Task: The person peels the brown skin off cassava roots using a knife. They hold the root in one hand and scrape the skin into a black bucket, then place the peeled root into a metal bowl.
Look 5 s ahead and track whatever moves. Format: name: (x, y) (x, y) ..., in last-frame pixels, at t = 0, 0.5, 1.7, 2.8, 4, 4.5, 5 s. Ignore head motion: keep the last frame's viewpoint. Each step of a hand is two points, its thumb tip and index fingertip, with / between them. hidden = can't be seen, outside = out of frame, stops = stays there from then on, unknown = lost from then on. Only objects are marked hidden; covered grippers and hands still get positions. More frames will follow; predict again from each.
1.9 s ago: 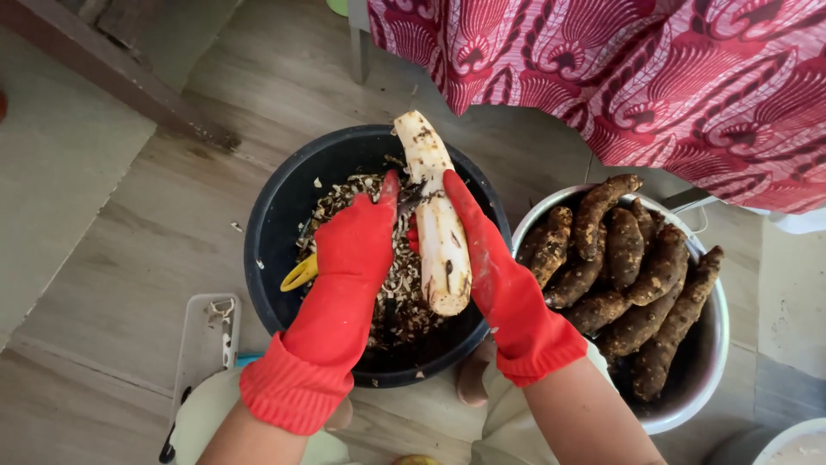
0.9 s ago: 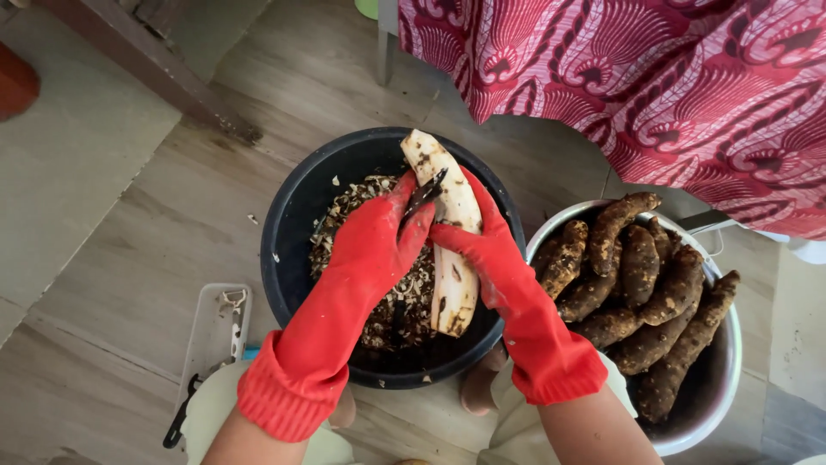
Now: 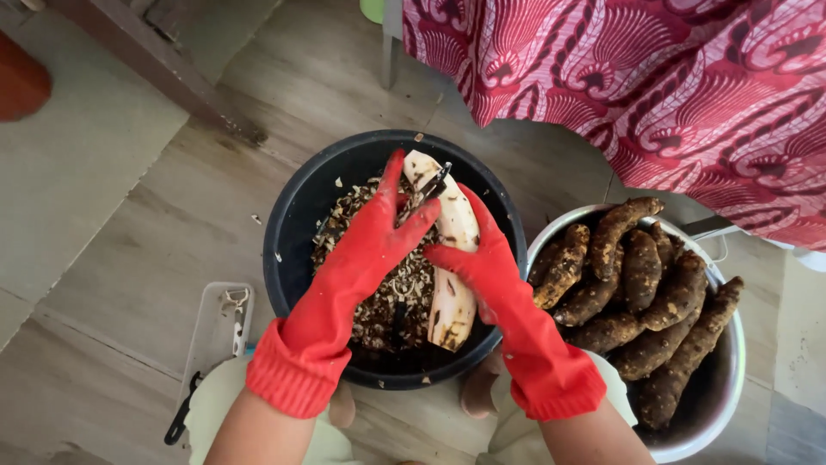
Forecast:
peeled white cassava root: (456, 245) (457, 248) (454, 247) (452, 235) (455, 238) (454, 242) (472, 220)
yellow-handled peeler: (416, 204) (412, 217) (395, 199) (400, 192) (425, 213) (421, 226) (433, 249)
left hand: (437, 196)/(396, 150) (436, 214)/(399, 156) (421, 186)/(401, 155) (433, 177)/(399, 154) (442, 217)/(429, 174) (435, 232)/(418, 174) (458, 255)/(444, 194)
right hand: (410, 254)/(449, 189) (423, 247)/(453, 190) (423, 247)/(455, 192) (430, 247)/(460, 180) (428, 244)/(460, 184) (413, 237)/(440, 180) (484, 245)/(499, 191)

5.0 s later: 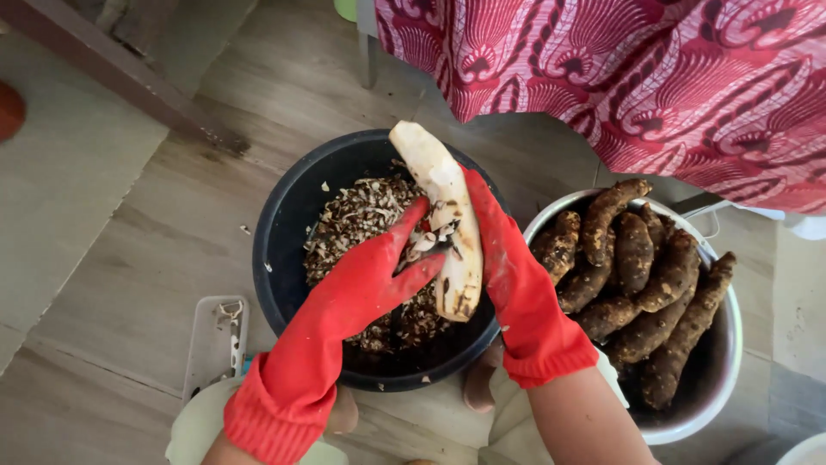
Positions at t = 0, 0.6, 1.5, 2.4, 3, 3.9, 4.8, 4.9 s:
peeled white cassava root: (452, 220) (446, 233) (458, 220) (459, 230) (464, 226) (469, 204) (473, 201) (483, 192)
yellow-handled peeler: (416, 252) (413, 236) (425, 233) (419, 226) (426, 221) (434, 291) (428, 258) (432, 286)
left hand: (439, 256)/(423, 195) (444, 229)/(431, 203) (454, 232)/(444, 196) (445, 231)/(440, 192) (442, 221)/(445, 193) (448, 308)/(445, 232) (451, 265)/(459, 248) (457, 296)/(464, 245)
right hand: (465, 245)/(478, 189) (476, 196)/(455, 168) (480, 223)/(476, 174) (471, 249)/(480, 194) (490, 239)/(487, 189) (472, 174)/(458, 165) (479, 159)/(449, 175) (494, 152)/(465, 164)

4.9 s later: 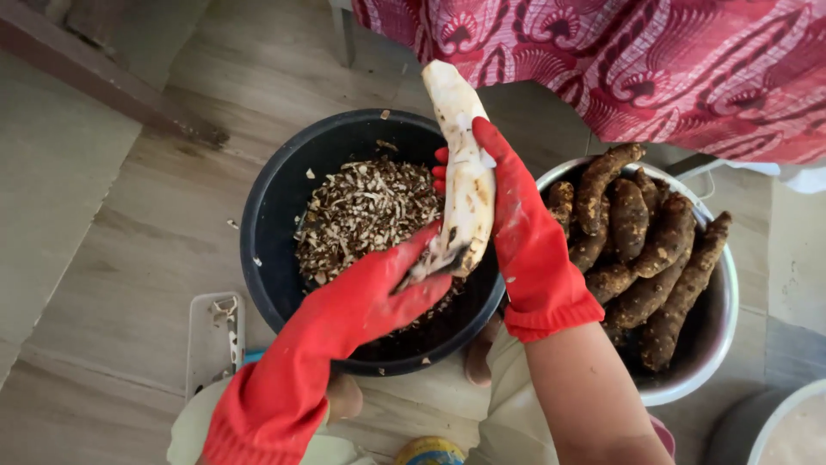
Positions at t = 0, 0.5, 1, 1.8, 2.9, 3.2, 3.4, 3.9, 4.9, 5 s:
peeled white cassava root: (467, 168) (462, 167) (461, 171) (404, 267) (414, 289) (420, 282) (415, 294) (417, 277) stops
yellow-handled peeler: (419, 271) (395, 278) (372, 271) (343, 201) (357, 221) (369, 247) (378, 227) (359, 230) (358, 227) (367, 239)
left hand: (446, 279)/(450, 225) (432, 241)/(435, 223) (364, 181)/(372, 207) (353, 195)/(367, 167) (376, 216)/(370, 183) (394, 250)/(364, 192) (393, 225)/(378, 186) (381, 231)/(372, 184) (376, 222)/(377, 196) (378, 226)/(378, 193)
right hand: (475, 124)/(446, 139) (463, 125)/(435, 155) (527, 129)/(466, 133) (387, 254)/(377, 262) (364, 304)/(385, 212) (358, 302)/(391, 206) (355, 304)/(392, 214) (350, 295)/(386, 209) (375, 307)/(375, 245) (376, 316)/(374, 262)

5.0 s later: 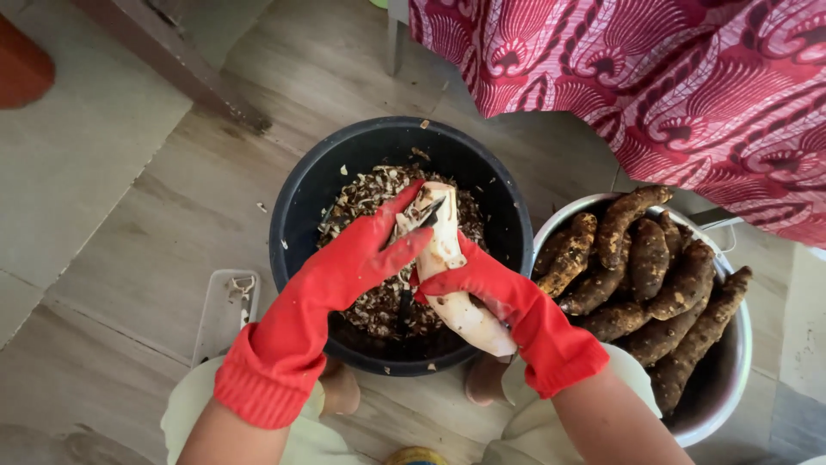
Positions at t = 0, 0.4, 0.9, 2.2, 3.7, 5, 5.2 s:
peeled white cassava root: (448, 278) (440, 284) (427, 261) (444, 256) (480, 223) hidden hidden
yellow-handled peeler: (408, 227) (373, 257) (382, 257) (386, 244) (387, 247) (380, 283) (388, 292)
left hand: (425, 214)/(422, 187) (408, 192)/(430, 218) (438, 218)/(416, 211) (409, 190)/(417, 190) (413, 168)/(420, 182) (401, 290)/(388, 252) (399, 303)/(392, 268)
right hand: (403, 303)/(406, 254) (425, 309)/(409, 265) (392, 284)/(405, 254) (433, 287)/(424, 232) (493, 205)/(448, 213) (635, 371)/(670, 380) (639, 346)/(672, 359)

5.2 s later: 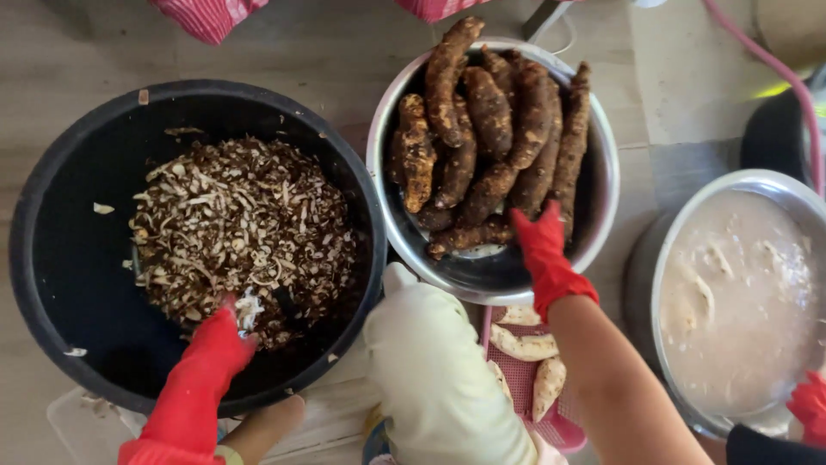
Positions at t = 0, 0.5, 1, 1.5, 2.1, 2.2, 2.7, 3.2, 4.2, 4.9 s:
yellow-handled peeler: (240, 329) (222, 353) (206, 385) (205, 369) (203, 353) stops
long brown cassava root: (569, 152) (584, 169) (563, 168) (551, 180) (217, 247) (242, 275) (253, 285) (247, 280) (250, 281) (254, 295)
dark blue-handled peeler: (289, 307) (289, 307) (289, 307) (289, 307) (254, 319) (242, 324) (242, 328) (244, 321) (216, 300) (194, 239)
left hand: (259, 333)/(231, 297) (227, 370)/(213, 325) (215, 398)/(201, 361) (158, 336)/(156, 341) (257, 309)/(252, 318) (232, 311)/(232, 309) (237, 322)/(225, 313) (246, 320)/(244, 322) (216, 305)/(217, 304) (195, 238)/(196, 241)
right hand: (515, 211)/(549, 202) (536, 231)/(571, 228) (516, 222)/(528, 219) (529, 253)/(530, 231) (231, 303)/(259, 290) (237, 321)/(276, 316) (265, 315)/(285, 330) (273, 312)/(284, 332) (290, 306)/(278, 334) (291, 310)/(275, 341)

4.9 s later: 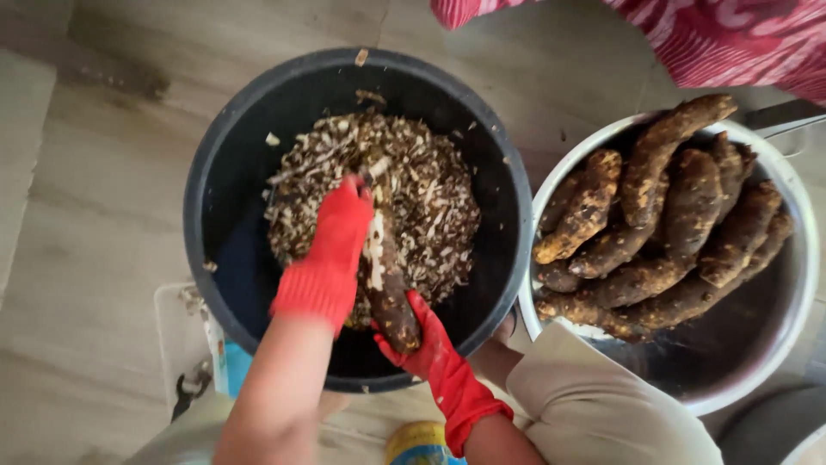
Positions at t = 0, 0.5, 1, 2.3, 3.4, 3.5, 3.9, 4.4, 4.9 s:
long brown cassava root: (385, 265) (386, 259) (391, 246) (393, 238) (393, 254) (393, 255) (398, 251) (397, 243) (396, 241)
dark blue-handled peeler: (363, 194) (365, 186) (373, 308) (377, 269) (373, 324) (374, 307) (358, 193) (370, 234) (385, 310)
left hand: (366, 193)/(361, 195) (381, 198)/(372, 193) (377, 313)/(376, 298) (381, 274)/(381, 269) (376, 331)/(377, 308) (377, 308)/(377, 292) (362, 192)/(359, 190) (372, 236)/(370, 236) (386, 309)/(382, 294)
right hand: (412, 295)/(385, 315) (400, 295)/(395, 305) (387, 302)/(394, 297) (377, 304)/(407, 289) (378, 305)/(386, 297) (371, 311)/(386, 296) (373, 318)/(397, 296) (371, 312)/(403, 287) (374, 306)/(416, 283)

